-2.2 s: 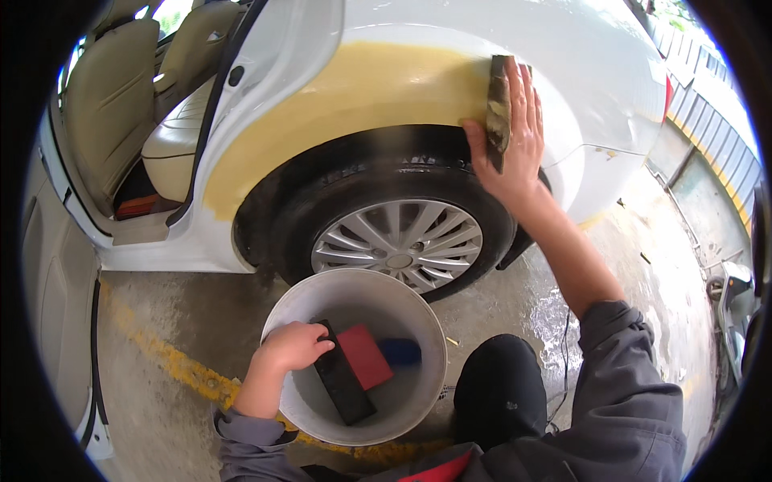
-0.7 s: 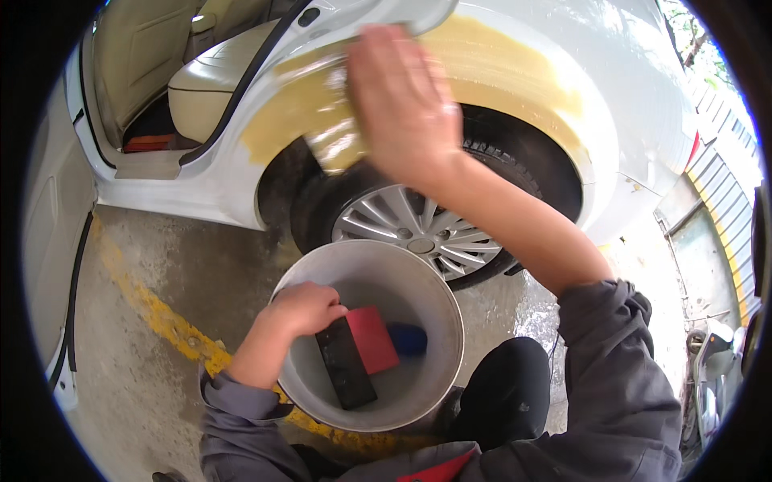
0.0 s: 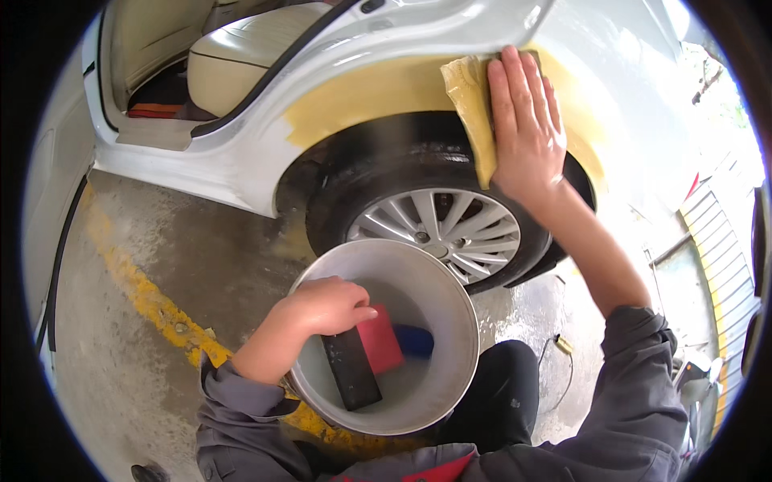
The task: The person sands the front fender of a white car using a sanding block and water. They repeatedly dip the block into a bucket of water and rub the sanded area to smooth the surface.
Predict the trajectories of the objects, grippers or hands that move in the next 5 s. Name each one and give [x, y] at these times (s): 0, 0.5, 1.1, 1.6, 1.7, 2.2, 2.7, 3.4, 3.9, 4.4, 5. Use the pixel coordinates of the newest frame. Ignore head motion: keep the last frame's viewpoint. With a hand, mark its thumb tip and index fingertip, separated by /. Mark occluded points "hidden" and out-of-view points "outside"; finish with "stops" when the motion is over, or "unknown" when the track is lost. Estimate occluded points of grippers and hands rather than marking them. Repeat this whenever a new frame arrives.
sanding block wrapped in worn sandpaper: [485, 111] [429, 109] [289, 154] [269, 166] [276, 157] [528, 128] [480, 114] [383, 114] [343, 131] [297, 238] [366, 382]
left hand: [369, 315]/[357, 312] [374, 315]/[356, 315] [374, 309]/[356, 310] [368, 311]/[351, 313] [359, 312]/[344, 314] [347, 313]/[335, 312] [349, 311]/[334, 312] [348, 309]/[331, 313] [352, 305]/[341, 303] [291, 244]/[266, 178] [342, 367]/[340, 346]
right hand: [471, 113]/[475, 56] [442, 110]/[428, 49] [326, 142]/[292, 110] [301, 157]/[269, 127] [308, 150]/[272, 119] [539, 135]/[558, 89] [492, 124]/[519, 78] [428, 120]/[417, 69] [400, 123]/[382, 71] [319, 246]/[309, 209] [347, 295]/[376, 321]

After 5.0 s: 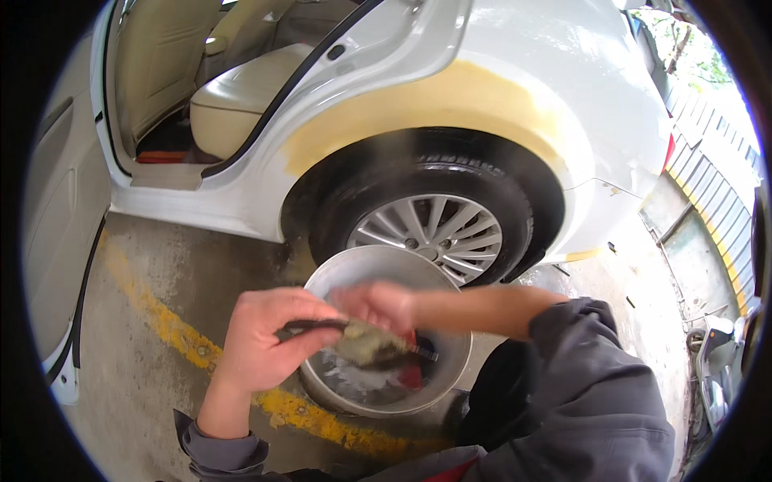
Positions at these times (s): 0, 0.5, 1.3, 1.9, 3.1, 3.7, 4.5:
sanding block wrapped in worn sandpaper: [362, 343] [366, 325] [366, 333] [355, 326] [375, 294] [386, 325] [545, 155]
left hand: [342, 332]/[338, 312] [362, 320]/[361, 310] [369, 325]/[369, 315] [353, 319]/[351, 312] [381, 300]/[368, 282] [377, 331]/[352, 346] [361, 298]/[357, 294]
right hand: [351, 289]/[378, 310] [530, 150]/[537, 102] [288, 170]/[276, 123] [423, 145]/[404, 107] [384, 275]/[374, 264] [375, 326]/[372, 323] [537, 158]/[540, 148]

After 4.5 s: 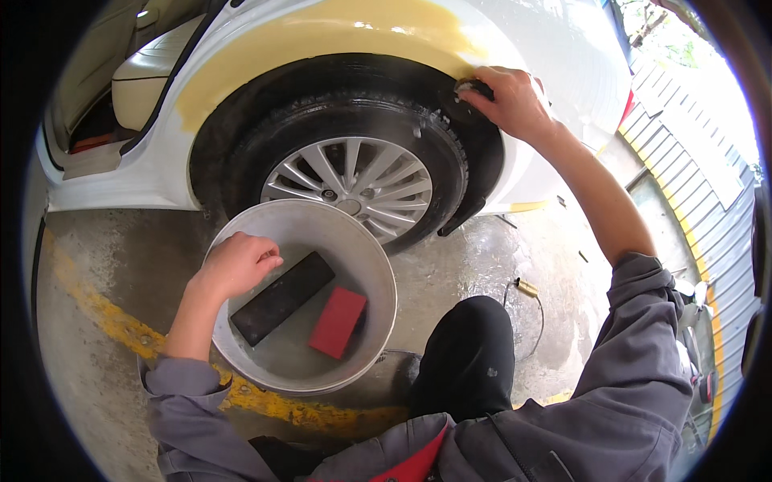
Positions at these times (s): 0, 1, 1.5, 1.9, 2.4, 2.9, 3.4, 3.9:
sanding block wrapped in worn sandpaper: [475, 90] [388, 52] [310, 51] [214, 105] [347, 73] [479, 75] [356, 38] [183, 139]
left hand: [275, 263]/[272, 258] [268, 272]/[263, 271] [278, 276]/[271, 275] [282, 274]/[273, 277] [271, 278]/[264, 279] [265, 281]/[257, 279] [281, 285]/[269, 285] [284, 276]/[273, 277]
right hand: [465, 93]/[469, 84] [392, 60]/[397, 40] [320, 57]/[322, 42] [243, 87]/[246, 76] [241, 85]/[238, 72] [468, 87]/[474, 66] [348, 58]/[355, 34] [206, 108]/[207, 97]

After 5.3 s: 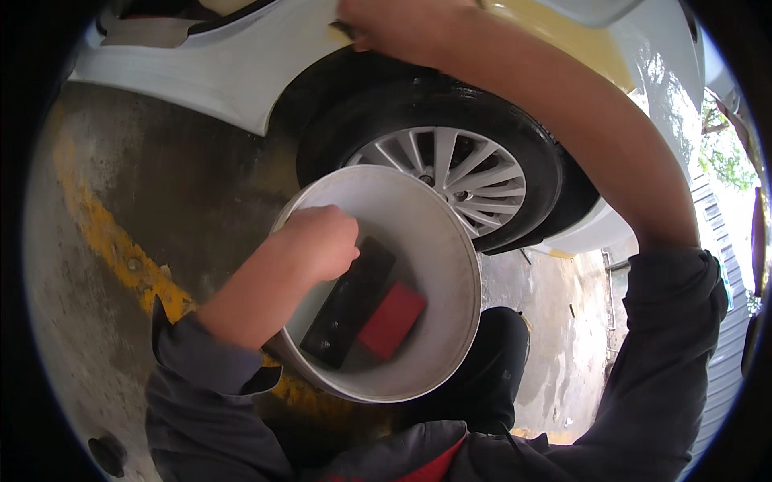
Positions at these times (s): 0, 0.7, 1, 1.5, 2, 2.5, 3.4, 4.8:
sanding block wrapped in worn sandpaper: [350, 28] [600, 118] [609, 158] [585, 171] [552, 187] [508, 208] [331, 159] [382, 232]
left hand: [350, 254]/[328, 251] [315, 243]/[305, 237] [319, 255]/[305, 250] [345, 249]/[324, 247] [319, 243]/[305, 240] [445, 265]/[443, 234] [356, 222]/[358, 197] [369, 274]/[346, 262]
right hand: [356, 31]/[360, 21] [598, 125]/[606, 111] [593, 152]/[606, 140] [327, 38]/[326, 37] [588, 99]/[598, 91] [500, 183]/[489, 176] [575, 48]/[565, 52] [287, 58]/outside

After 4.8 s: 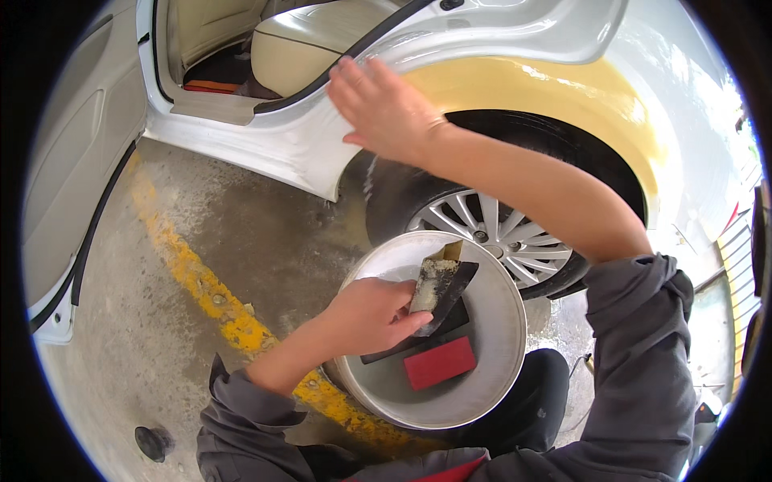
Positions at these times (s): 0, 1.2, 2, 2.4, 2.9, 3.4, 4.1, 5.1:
sanding block wrapped in worn sandpaper: [439, 287] [510, 313] [505, 311] [508, 313] [512, 315] [512, 312] stops
left hand: [426, 321]/[409, 311] [390, 288]/[395, 285] unknown
right hand: [352, 139]/[332, 88] [502, 317]/[506, 317] [497, 322]/[504, 320] [499, 322]/[506, 325] [502, 326]/[510, 328] [506, 324]/[512, 327] [506, 320]/[512, 316] [503, 315]/[521, 304]

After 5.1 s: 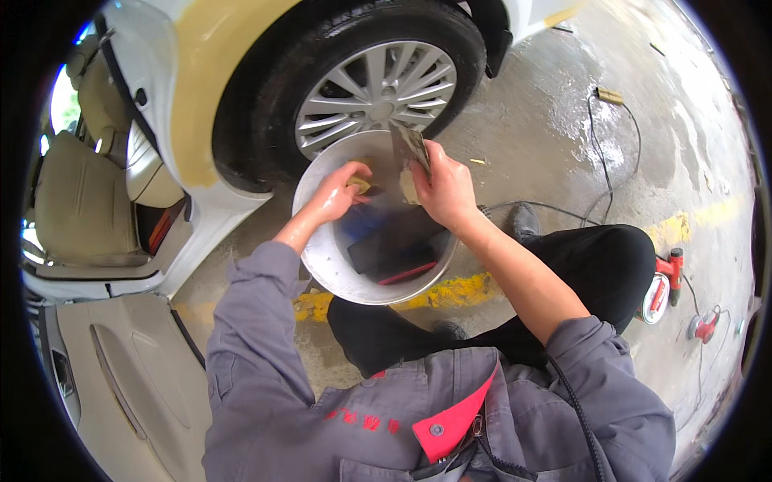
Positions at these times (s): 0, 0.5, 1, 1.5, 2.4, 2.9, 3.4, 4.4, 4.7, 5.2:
sanding block wrapped in worn sandpaper: [410, 159] [397, 173] [396, 198] [361, 230] [361, 230] [361, 230] [361, 230] hidden hidden hidden
yellow-backed sandpaper piece: [361, 186] [321, 208] [270, 207] [242, 220] [267, 262] [273, 268] [271, 270] [301, 253] [301, 253] hidden
dark gray sandpaper sheet: hidden hidden hidden hidden hidden hidden hidden [360, 203] [347, 186] [338, 204]
left hand: [358, 189]/[369, 176] [325, 218]/[334, 198] [323, 207]/[319, 188] [323, 207]/[318, 193] [318, 200]/[317, 184] [313, 201]/[314, 185] [314, 203]/[312, 188] [364, 223]/[350, 228] [379, 245]/[367, 238] [331, 223]/[294, 220]
right hand: [412, 164]/[420, 142] [411, 184]/[407, 161] [388, 185]/[400, 161] [435, 262]/[432, 260] [438, 241]/[437, 238] [438, 229]/[438, 227] [427, 221]/[428, 218] [327, 168]/[336, 176] [318, 145]/[319, 166] [328, 187]/[316, 190]

